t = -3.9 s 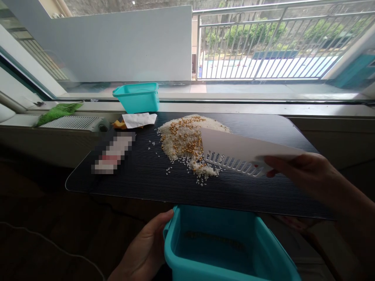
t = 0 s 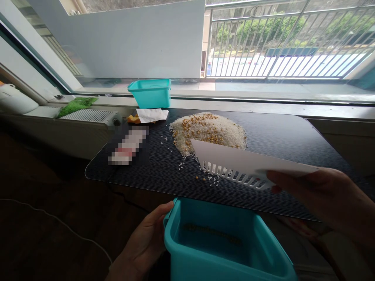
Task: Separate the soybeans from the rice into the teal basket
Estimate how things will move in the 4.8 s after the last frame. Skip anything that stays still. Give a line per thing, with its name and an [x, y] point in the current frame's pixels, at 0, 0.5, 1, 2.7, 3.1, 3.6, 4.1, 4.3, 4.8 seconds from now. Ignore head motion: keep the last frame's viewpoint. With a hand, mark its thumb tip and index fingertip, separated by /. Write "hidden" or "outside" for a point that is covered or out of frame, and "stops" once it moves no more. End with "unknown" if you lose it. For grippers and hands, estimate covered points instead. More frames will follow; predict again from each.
white slotted scraper: [240, 165] [246, 184] [233, 178] hidden [262, 154] [241, 149] [236, 158] [234, 162] [229, 156]
teal plastic basket: [224, 244] [219, 244] [219, 243] [189, 237] [226, 241] [229, 241] stops
left hand: [176, 203]/[180, 207] [172, 203]/[174, 207] [173, 204]/[175, 209] [149, 202]/[148, 206] [178, 204]/[182, 207] [182, 204]/[186, 206] stops
right hand: [267, 177]/[272, 190] [281, 202]/[276, 198] [266, 188]/[269, 196] unknown

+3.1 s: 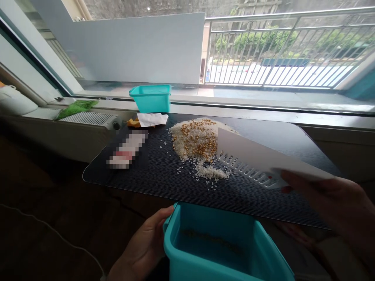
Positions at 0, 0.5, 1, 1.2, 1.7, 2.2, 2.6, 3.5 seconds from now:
white slotted scraper: [258, 160] [238, 155] [233, 163] [231, 167] [226, 161] [235, 171] [235, 172] hidden
right hand: [280, 176]/[285, 189] [256, 162]/[261, 176] [255, 173]/[258, 184] [257, 178]/[258, 188] [250, 171]/[252, 181] [262, 181]/[265, 191] [260, 185]/[267, 197] unknown

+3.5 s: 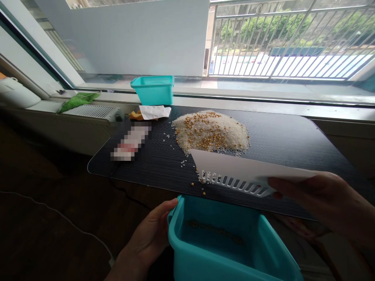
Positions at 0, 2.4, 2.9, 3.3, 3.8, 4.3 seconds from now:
white slotted scraper: hidden [226, 196] [226, 187] [225, 181] [225, 173] [262, 160]
teal plastic basket: [229, 243] [216, 236] [217, 233] [218, 233] [219, 237] [222, 240]
left hand: [180, 201]/[183, 205] [171, 197]/[172, 202] [172, 198]/[174, 202] [173, 198]/[175, 201] [174, 200]/[178, 202] [176, 202]/[175, 206]

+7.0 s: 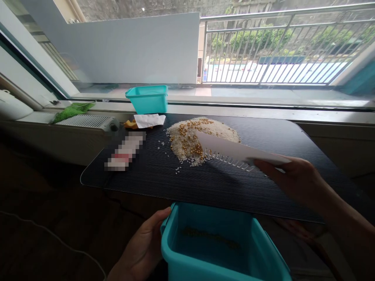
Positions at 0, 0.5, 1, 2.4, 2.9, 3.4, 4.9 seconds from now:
white slotted scraper: [236, 151] [228, 148] [252, 166] [233, 182] [247, 145] [240, 152] [286, 177]
teal plastic basket: [220, 247] [221, 245] [223, 247] [213, 246] [221, 246] [222, 247] [245, 257]
left hand: [175, 208]/[179, 210] [175, 208]/[180, 208] [175, 210]/[179, 211] [167, 209]/[168, 213] [174, 208]/[178, 210] [176, 209]/[179, 210] [191, 212]/[193, 217]
right hand: [256, 163]/[247, 158] [251, 159]/[244, 158] [280, 181]/[282, 185] [261, 190]/[265, 189] [268, 157]/[262, 155] [259, 163]/[258, 169] [325, 196]/[326, 197]

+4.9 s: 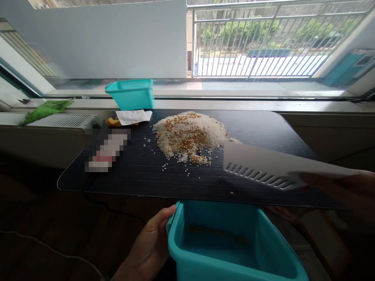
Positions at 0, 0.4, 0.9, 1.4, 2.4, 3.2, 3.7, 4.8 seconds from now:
white slotted scraper: [270, 166] [248, 151] [271, 165] [260, 161] [239, 152] [247, 161] hidden [232, 147]
teal plastic basket: [230, 245] [232, 247] [229, 245] [231, 249] [217, 241] stops
left hand: [180, 208]/[181, 212] [179, 207]/[179, 211] [178, 208]/[178, 211] [178, 208]/[178, 211] [170, 207]/[173, 208] [170, 207]/[174, 208] [169, 208]/[173, 209] [168, 206]/[171, 207]
right hand: [302, 182]/[304, 182] [271, 160]/[274, 172] [299, 175]/[299, 176] unknown

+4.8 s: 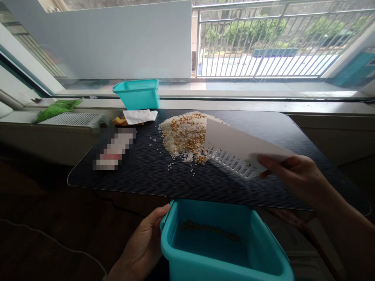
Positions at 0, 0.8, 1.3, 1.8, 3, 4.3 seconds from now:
white slotted scraper: [239, 148] [240, 157] [235, 178] [232, 163] [242, 142] [238, 159]
teal plastic basket: [221, 244] [221, 244] [212, 244] [210, 243] [214, 240] [216, 242]
left hand: [173, 205]/[176, 207] [172, 206]/[178, 206] [165, 205]/[166, 209] [163, 205]/[165, 208] [168, 205]/[171, 206] [169, 206]/[174, 207]
right hand: [260, 160]/[262, 169] [262, 168]/[267, 179] [261, 187]/[261, 193] [255, 174]/[258, 184] [258, 152]/[263, 166] [265, 172]/[266, 181]

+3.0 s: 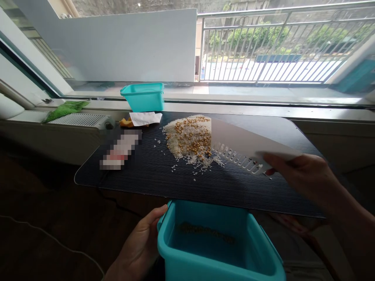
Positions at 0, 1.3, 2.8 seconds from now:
white slotted scraper: [245, 146] [242, 163] [243, 169]
teal plastic basket: [216, 244] [219, 246] [221, 251]
right hand: [262, 157]/[266, 171] [268, 177]/[270, 186] [270, 179]/[270, 187]

